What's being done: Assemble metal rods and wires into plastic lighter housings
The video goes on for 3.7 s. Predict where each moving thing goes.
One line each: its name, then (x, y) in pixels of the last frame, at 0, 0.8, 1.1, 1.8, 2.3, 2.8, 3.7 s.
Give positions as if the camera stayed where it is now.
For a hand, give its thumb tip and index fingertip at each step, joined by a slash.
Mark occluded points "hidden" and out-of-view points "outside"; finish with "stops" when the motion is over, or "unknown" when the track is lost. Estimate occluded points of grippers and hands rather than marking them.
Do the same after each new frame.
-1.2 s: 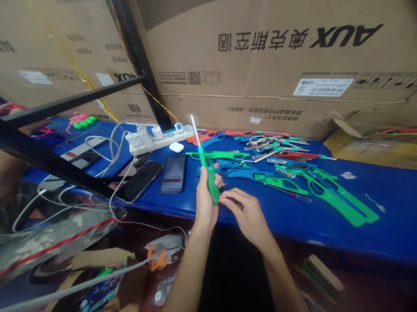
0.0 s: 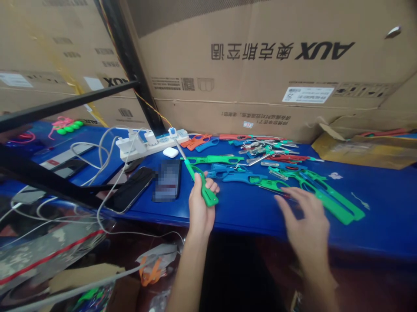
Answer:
screwdriver with red and clear handle: (278, 192) (281, 201) (244, 189) stops
left hand: (198, 169)/(207, 173) (205, 168)/(213, 175) (207, 168)/(212, 175) stops
right hand: (278, 197)/(278, 191) (303, 191)/(302, 192) (249, 178)/(256, 168) (243, 183)/(252, 172) (237, 185)/(249, 167) (243, 187)/(249, 172) (252, 189)/(254, 170)

